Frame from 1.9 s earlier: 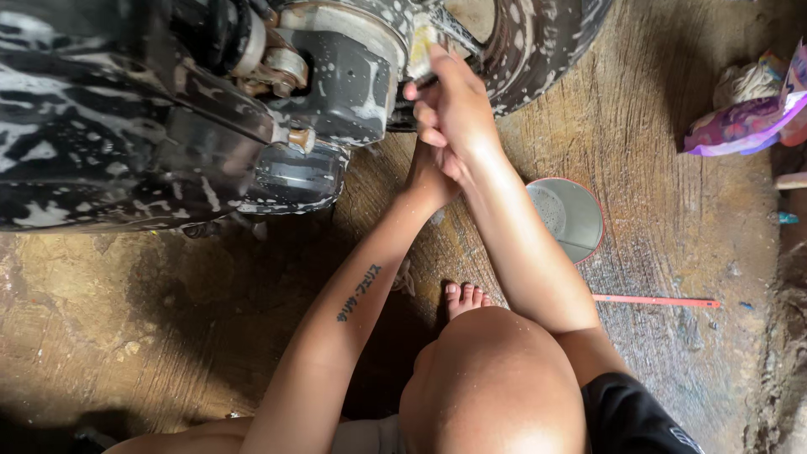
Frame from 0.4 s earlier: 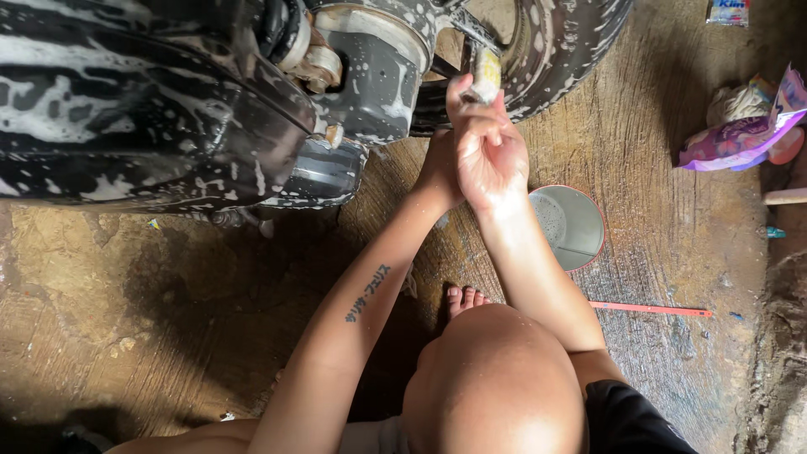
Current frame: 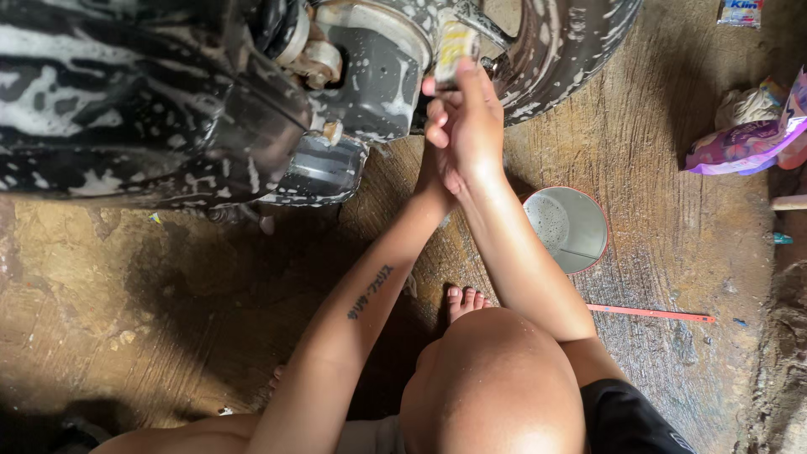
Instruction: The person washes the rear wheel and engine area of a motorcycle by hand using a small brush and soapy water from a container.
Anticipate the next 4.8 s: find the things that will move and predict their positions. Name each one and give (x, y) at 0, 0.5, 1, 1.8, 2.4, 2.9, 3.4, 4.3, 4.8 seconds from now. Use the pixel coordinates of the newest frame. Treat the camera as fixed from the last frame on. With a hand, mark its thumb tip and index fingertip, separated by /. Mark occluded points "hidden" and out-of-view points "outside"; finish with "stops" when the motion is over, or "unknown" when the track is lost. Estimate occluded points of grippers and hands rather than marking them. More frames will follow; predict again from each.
small yellow and white scrub brush: (454, 54) (451, 38) (438, 45) (440, 57) (455, 53) (450, 27) (438, 39) (443, 48) (444, 36)
soapy black motorcycle rear wheel: (527, 53) (517, 57) (505, 48) (513, 51) (521, 51) (516, 42) (502, 45) (501, 56) (508, 48)
left hand: (465, 141)/(462, 108) (464, 165)/(447, 139) (436, 161)/(422, 113) (427, 170)/(411, 117) (477, 168)/(443, 117) (482, 169)/(471, 159) (483, 164)/(473, 148) (509, 162)/(499, 134) (460, 176)/(438, 136)
right hand: (468, 64)/(450, 59) (452, 105)/(465, 44) (424, 80)/(442, 56) (420, 92)/(440, 89) (440, 99)/(474, 50) (448, 87)/(462, 24) (427, 67)/(449, 45) (425, 85)/(460, 37) (430, 95)/(467, 27)

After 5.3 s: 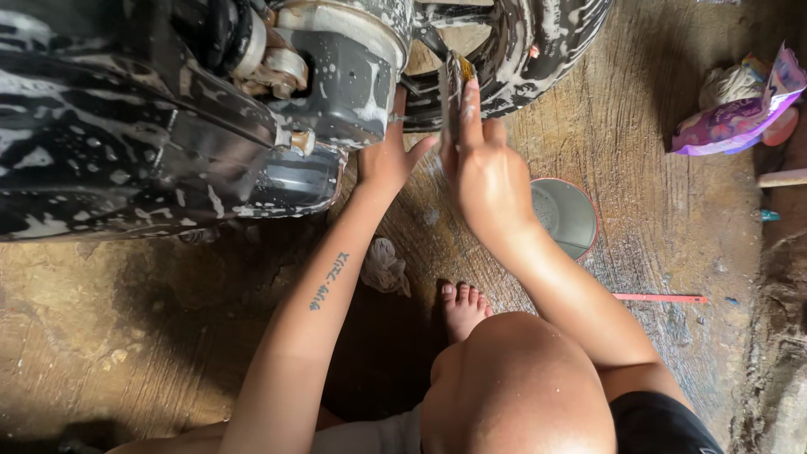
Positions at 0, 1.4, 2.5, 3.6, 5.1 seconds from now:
small yellow and white scrub brush: (458, 91) (465, 37) (444, 13) hidden (518, 218)
soapy black motorcycle rear wheel: (504, 45) (493, 45) (509, 43) (498, 57) (490, 65)
left hand: (436, 139)/(395, 85) (428, 120)/(409, 86) (462, 112)/(463, 96) (423, 130)/(394, 110) (419, 134)/(391, 93)
right hand: (442, 137)/(482, 83) (481, 53)/(453, 59) (429, 33)/(448, 8) (468, 102)/(466, 70) (518, 242)/(510, 199)

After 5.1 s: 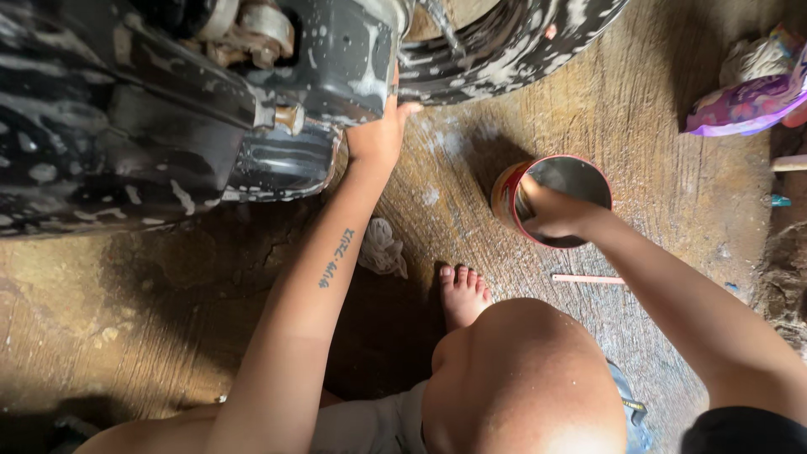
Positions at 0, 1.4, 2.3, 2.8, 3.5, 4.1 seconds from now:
small yellow and white scrub brush: (522, 202) (436, 51) outside outside outside (435, 6)
soapy black motorcycle rear wheel: (499, 33) (505, 37) (504, 18) (499, 15) (503, 16) (510, 22)
left hand: (420, 110)/(390, 63) (425, 110)/(396, 83) (443, 103)/(427, 92) (454, 89)/(442, 77) (479, 106)/(481, 83) (455, 101)/(464, 92)
right hand: (521, 228)/(514, 182) (460, 104)/(457, 40) (413, 25)/outside (429, 24)/(415, 51) (423, 18)/outside (416, 41)/outside

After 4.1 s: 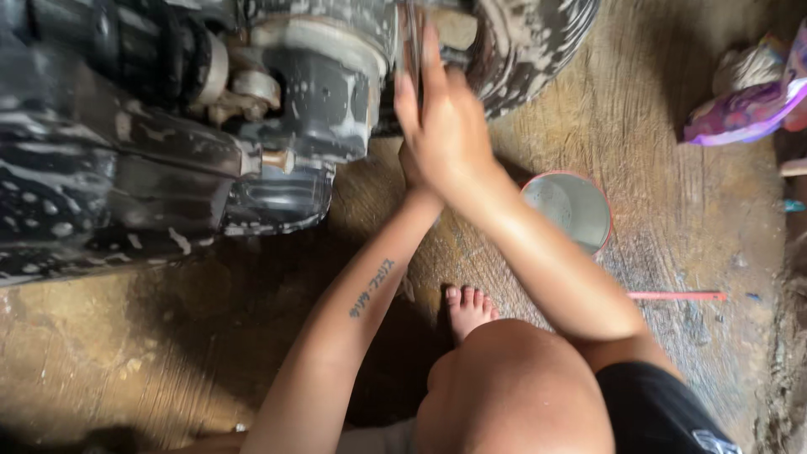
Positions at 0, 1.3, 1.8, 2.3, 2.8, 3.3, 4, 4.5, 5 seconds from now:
small yellow and white scrub brush: (411, 43) (432, 42) (443, 77) (424, 64) (410, 60) (421, 54) (456, 33) (465, 57) (439, 42)
soapy black motorcycle rear wheel: (489, 45) (509, 34) (521, 25) (506, 24) (498, 34) (494, 32) (495, 29) (518, 34) (521, 29)
left hand: (443, 122)/(452, 113) (418, 131)/(380, 113) (375, 116)/(363, 101) (403, 114)/(377, 111) (409, 124)/(389, 109) (400, 111)/(394, 103) (438, 109)/(427, 95) (428, 115)/(417, 77) (420, 113)/(414, 96)
right hand: (397, 75)/(434, 13) (454, 92)/(446, 31) (464, 131)/(453, 69) (432, 103)/(436, 42) (401, 89)/(427, 44) (452, 64)/(417, 78) (489, 52)/(444, 40) (493, 64)/(453, 53) (466, 46)/(430, 45)

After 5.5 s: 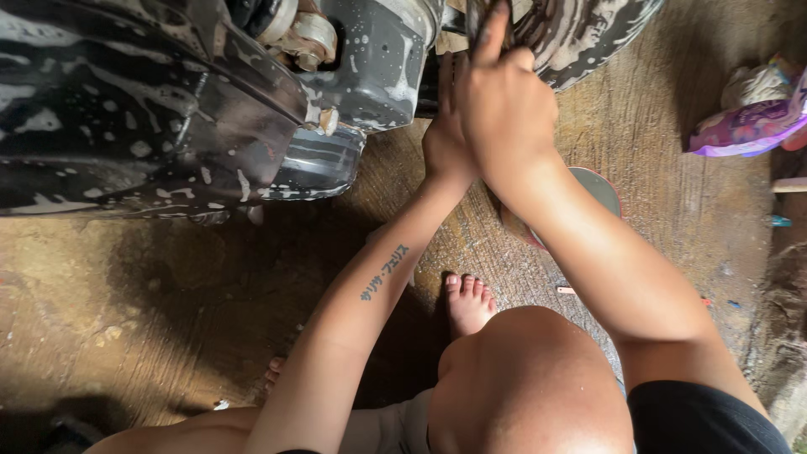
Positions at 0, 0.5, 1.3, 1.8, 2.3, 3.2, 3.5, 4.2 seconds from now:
small yellow and white scrub brush: (483, 23) (485, 114) (478, 43) (475, 7) (487, 13) (496, 21) (486, 24) (461, 61)
soapy black motorcycle rear wheel: (542, 29) (527, 37) (520, 37) (526, 32) (535, 27) (545, 26) (548, 23) (554, 25)
left hand: (494, 113)/(454, 66) (405, 133)/(384, 126) (394, 111)/(393, 115) (431, 89)/(426, 111) (432, 89)/(432, 104) (438, 94)/(456, 97) (425, 121)/(425, 107) (345, 108)/(347, 96)
right hand: (472, 79)/(514, 8) (487, 153)/(509, 101) (461, 74)/(507, 28) (458, 45)/outside (500, 26)/(474, 25) (500, 46)/(475, 67) (468, 61)/(497, 23) (479, 125)/(471, 62)

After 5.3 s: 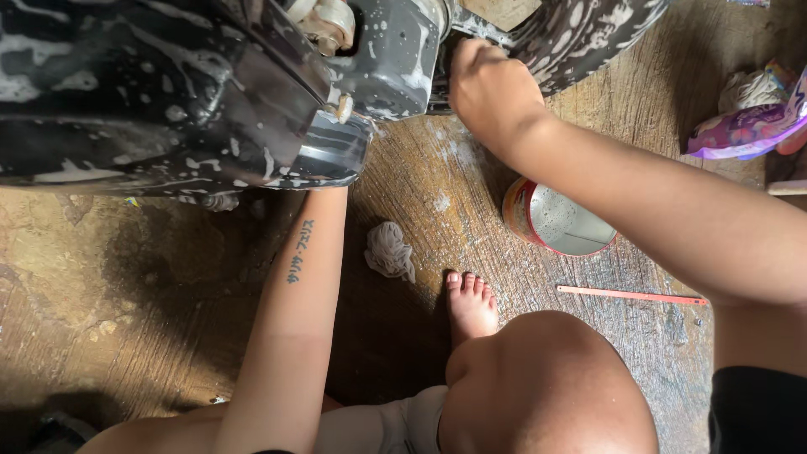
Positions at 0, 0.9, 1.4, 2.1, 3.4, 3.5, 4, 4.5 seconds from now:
small yellow and white scrub brush: hidden (479, 38) (528, 25) outside (495, 32) (491, 45) (507, 49) (506, 81)
left hand: (337, 108)/(334, 97) (388, 108)/(381, 96) (428, 95)/(423, 99) (453, 87)/(458, 86) (403, 111)/(405, 102) (403, 112)/(405, 105) (436, 94)/(427, 104) (463, 109)/(411, 112)
right hand: (491, 89)/(485, 53) (469, 58)/(491, 37) (527, 47)/(507, 40) (501, 24)/(488, 28) (471, 42)/(515, 9) (483, 68)/(516, 27) (480, 77)/(539, 30) (496, 127)/(535, 69)

